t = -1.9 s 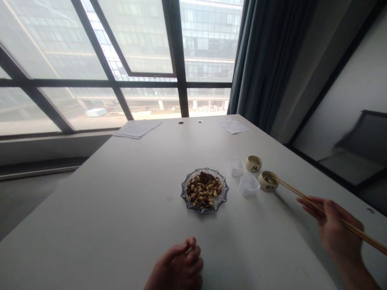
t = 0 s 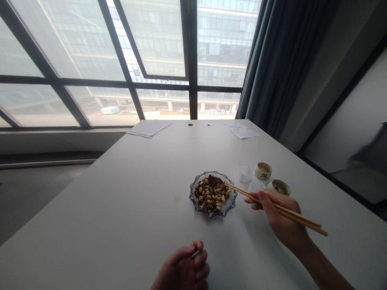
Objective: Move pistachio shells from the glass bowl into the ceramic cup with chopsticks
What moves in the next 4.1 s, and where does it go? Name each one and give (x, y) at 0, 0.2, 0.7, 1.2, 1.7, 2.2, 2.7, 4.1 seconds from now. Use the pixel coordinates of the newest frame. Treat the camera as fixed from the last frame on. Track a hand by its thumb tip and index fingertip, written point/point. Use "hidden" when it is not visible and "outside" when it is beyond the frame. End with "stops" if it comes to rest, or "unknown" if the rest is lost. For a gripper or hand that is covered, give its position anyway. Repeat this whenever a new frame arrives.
pair of wooden chopsticks: (272, 206) (264, 206) (250, 204) (246, 202) (245, 202) (260, 203) (338, 221) (272, 209)
pistachio shell: hidden hidden hidden hidden hidden (220, 187) (281, 186) hidden
right hand: (257, 194)/(248, 195) (250, 196)/(244, 200) (238, 195)/(235, 203) (234, 193)/(231, 198) (235, 194)/(231, 198) (249, 191)/(245, 195) (337, 207)/(327, 208) (258, 200)/(253, 204)

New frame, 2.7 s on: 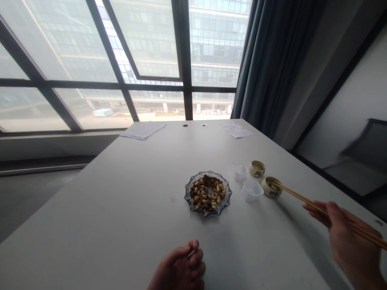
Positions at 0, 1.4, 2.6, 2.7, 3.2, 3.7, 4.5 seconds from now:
pair of wooden chopsticks: (327, 213) (265, 206) (246, 204) (242, 208) (245, 206) (245, 203) (249, 202)
right hand: (325, 200)/(316, 201) (251, 198)/(246, 201) (233, 197)/(229, 202) (232, 200)/(227, 207) (233, 198)/(231, 205) (233, 195)/(230, 201) (237, 193)/(234, 198)

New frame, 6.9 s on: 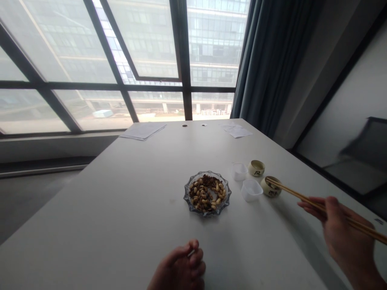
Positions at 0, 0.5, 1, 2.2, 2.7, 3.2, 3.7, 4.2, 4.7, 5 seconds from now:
pair of wooden chopsticks: (323, 209) (239, 198) (240, 201) (243, 199) stops
right hand: (323, 195)/(310, 199) (228, 190)/(223, 196) (227, 193)/(224, 199) (234, 189)/(230, 196) (238, 187)/(234, 195) (235, 189)/(232, 195) stops

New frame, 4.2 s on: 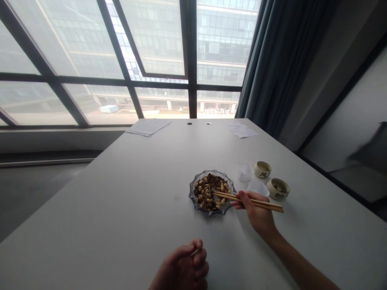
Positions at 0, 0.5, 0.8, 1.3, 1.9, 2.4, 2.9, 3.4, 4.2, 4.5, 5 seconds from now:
right hand: (239, 193)/(235, 197) (239, 192)/(236, 197) (240, 192)/(236, 197) (241, 191)/(238, 196) (246, 187)/(239, 195) (246, 186)/(240, 193) (242, 188)/(238, 195) (244, 186)/(238, 193) (247, 185)/(240, 194) stops

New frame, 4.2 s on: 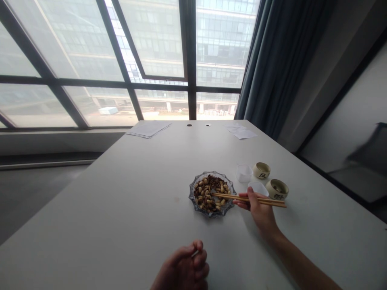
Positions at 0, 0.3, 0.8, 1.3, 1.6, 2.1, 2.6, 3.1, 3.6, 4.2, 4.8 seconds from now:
pair of wooden chopsticks: (249, 199) (249, 199) (250, 199) (253, 200) (252, 199) (253, 197) (331, 200) (344, 218) (249, 202) (248, 201) (300, 199)
pistachio shell: hidden hidden hidden hidden hidden (216, 193) (270, 174) hidden hidden hidden hidden
right hand: (247, 186)/(240, 195) (247, 186)/(241, 195) (250, 185)/(243, 194) (246, 189)/(241, 196) (246, 188)/(240, 196) (250, 184)/(244, 193) (334, 186)/(321, 193) (342, 201)/(329, 206) (239, 193)/(234, 201) (241, 191)/(235, 197) (298, 185)/(287, 190)

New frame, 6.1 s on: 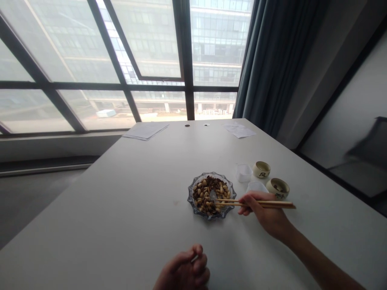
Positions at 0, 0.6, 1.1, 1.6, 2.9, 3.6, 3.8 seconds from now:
pair of wooden chopsticks: (253, 203) (248, 201) (274, 194) (338, 212) (250, 201) (250, 199) (258, 196)
pistachio shell: hidden hidden (223, 189) (279, 185) hidden hidden hidden
right hand: (243, 194)/(239, 203) (243, 191)/(237, 201) (271, 181)/(261, 190) (337, 196)/(324, 201) (239, 195)/(235, 204) (244, 190)/(240, 199) (252, 186)/(248, 193)

